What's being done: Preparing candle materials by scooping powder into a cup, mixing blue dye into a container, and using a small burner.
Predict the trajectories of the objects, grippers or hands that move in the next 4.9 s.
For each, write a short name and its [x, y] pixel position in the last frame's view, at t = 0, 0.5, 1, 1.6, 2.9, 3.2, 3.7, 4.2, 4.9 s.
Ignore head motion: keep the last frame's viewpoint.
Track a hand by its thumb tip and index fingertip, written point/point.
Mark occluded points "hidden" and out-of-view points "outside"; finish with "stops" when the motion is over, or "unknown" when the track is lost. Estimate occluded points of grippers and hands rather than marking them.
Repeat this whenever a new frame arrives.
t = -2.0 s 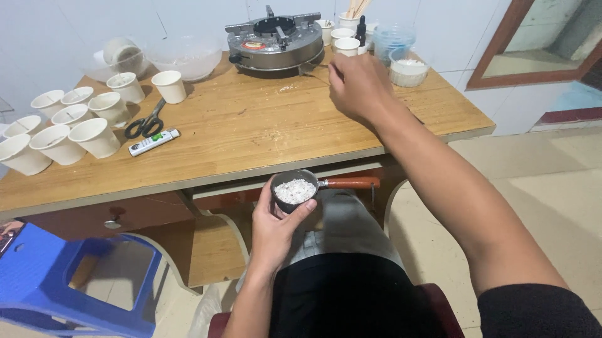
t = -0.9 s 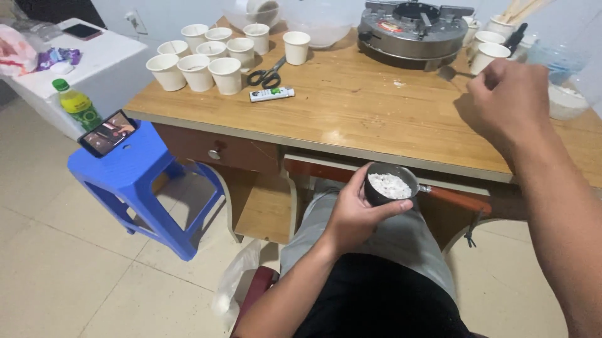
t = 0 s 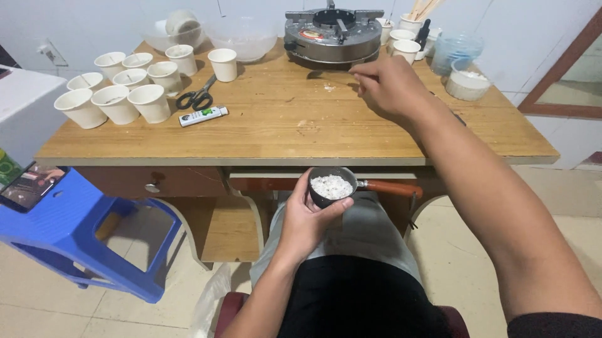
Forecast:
small black saucepan with wooden handle: [333, 187] [334, 186] [331, 186] [332, 185] [324, 183] [317, 182] stops
metal spoon: [340, 73] [370, 62] [352, 72] [350, 76] [377, 67] [354, 86] [363, 85] [370, 87] [371, 73]
left hand: [350, 201]/[330, 169] [351, 203]/[330, 170] [347, 202]/[335, 171] [348, 203]/[332, 169] [345, 198]/[313, 166] [337, 195]/[308, 167] stops
right hand: [362, 75]/[368, 92] [392, 60]/[396, 82] [375, 86]/[390, 92] [368, 81]/[361, 77] [384, 72]/[377, 72] [375, 85]/[367, 86] [384, 84]/[374, 89] [383, 76]/[379, 84] [386, 75]/[379, 75]

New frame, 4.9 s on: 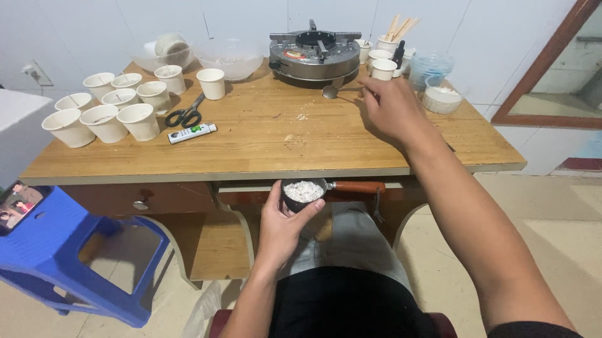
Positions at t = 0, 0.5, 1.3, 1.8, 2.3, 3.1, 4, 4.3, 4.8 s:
metal spoon: [353, 89] [340, 92] [344, 93] [347, 99] [339, 115] [349, 90] [324, 120] [338, 101] [334, 106]
right hand: [367, 91]/[360, 91] [358, 96]/[345, 90] [366, 96]/[352, 91] [367, 100]/[356, 94] [366, 111]/[352, 108] [374, 93]/[359, 89] [349, 112]/[335, 111] [359, 97]/[347, 92] [359, 106]/[344, 103]

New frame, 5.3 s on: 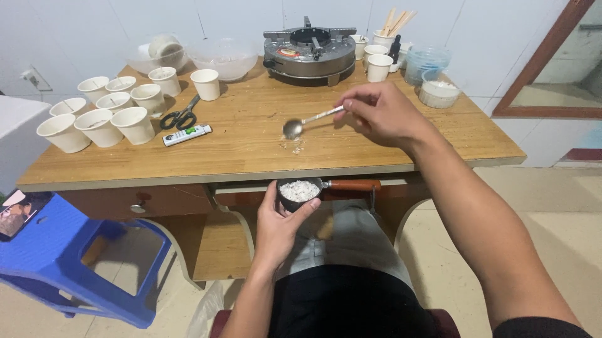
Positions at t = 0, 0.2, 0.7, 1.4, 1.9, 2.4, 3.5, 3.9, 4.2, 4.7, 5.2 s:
metal spoon: [321, 115] [319, 113] [320, 103] [328, 110] [330, 124] [336, 83] [330, 102] [325, 113] [322, 137] stops
left hand: [315, 210]/[288, 185] [316, 210]/[288, 184] [321, 207]/[292, 180] [316, 204]/[290, 179] [317, 205]/[290, 178] [321, 204]/[290, 179] [322, 203]/[294, 178] [321, 202]/[295, 179] stops
right hand: [342, 112]/[329, 116] [345, 108]/[330, 108] [344, 97]/[331, 95] [357, 101]/[341, 100] [355, 106]/[343, 107] [365, 80]/[356, 77] [354, 93]/[345, 93] [352, 106]/[339, 107] [349, 124]/[335, 125] stops

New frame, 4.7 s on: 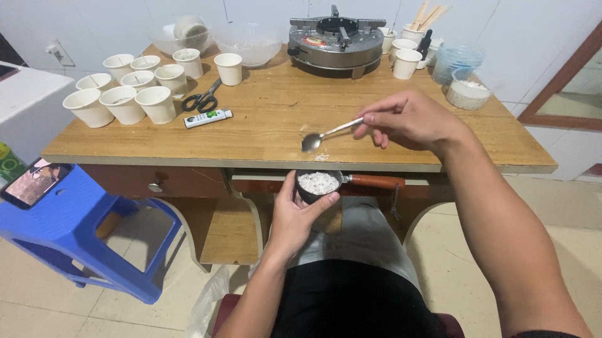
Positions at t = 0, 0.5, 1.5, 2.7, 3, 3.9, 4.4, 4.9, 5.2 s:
metal spoon: [340, 129] [343, 131] [354, 120] [381, 122] [355, 138] [368, 142] [402, 108] [387, 135] [372, 160]
right hand: [369, 119]/[354, 119] [370, 119]/[357, 117] [377, 106]/[367, 104] [401, 88]/[391, 90] [379, 120]/[365, 113] [398, 144]/[385, 139] [425, 112]/[415, 108] [415, 147]/[401, 142] [399, 167]/[388, 161]

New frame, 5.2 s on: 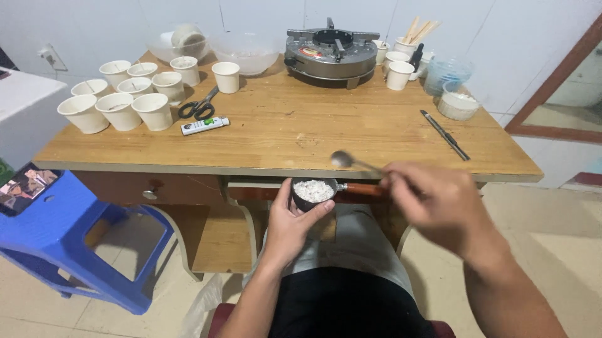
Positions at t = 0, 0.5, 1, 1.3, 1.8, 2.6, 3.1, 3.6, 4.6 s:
metal spoon: [372, 168] [400, 118] [403, 122] [432, 99] [390, 120] [409, 72] [389, 76] [400, 91] [388, 149]
right hand: [397, 175]/[387, 170] [414, 116]/[406, 112] [429, 127]/[417, 123] [454, 97]/[440, 102] [414, 118]/[406, 116] [420, 79]/[415, 74] [399, 88]/[406, 98] [423, 98]/[411, 90] [413, 156]/[397, 152]

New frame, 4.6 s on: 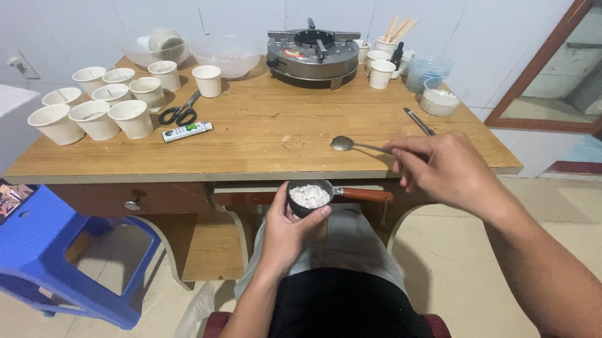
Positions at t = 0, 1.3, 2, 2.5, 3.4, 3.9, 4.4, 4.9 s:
small black saucepan with wooden handle: [310, 197] [301, 195] [297, 193] [291, 193] [284, 193] [285, 197] [276, 194] [263, 192]
metal spoon: [372, 147] [336, 159] [326, 153] [349, 90] [335, 130] [330, 136] [321, 92] [293, 158]
left hand: [328, 210]/[305, 180] [320, 207]/[292, 179] [314, 203]/[285, 177] [309, 206]/[276, 181] [305, 207]/[270, 177] [310, 205]/[271, 173] [294, 204]/[277, 184] [272, 207]/[247, 185]
right hand: [396, 153]/[381, 150] [371, 165]/[351, 156] [351, 155]/[337, 157] [360, 94]/[354, 91] [358, 140]/[348, 136] [355, 141]/[342, 132] [331, 90]/[324, 98] [323, 154]/[307, 148]

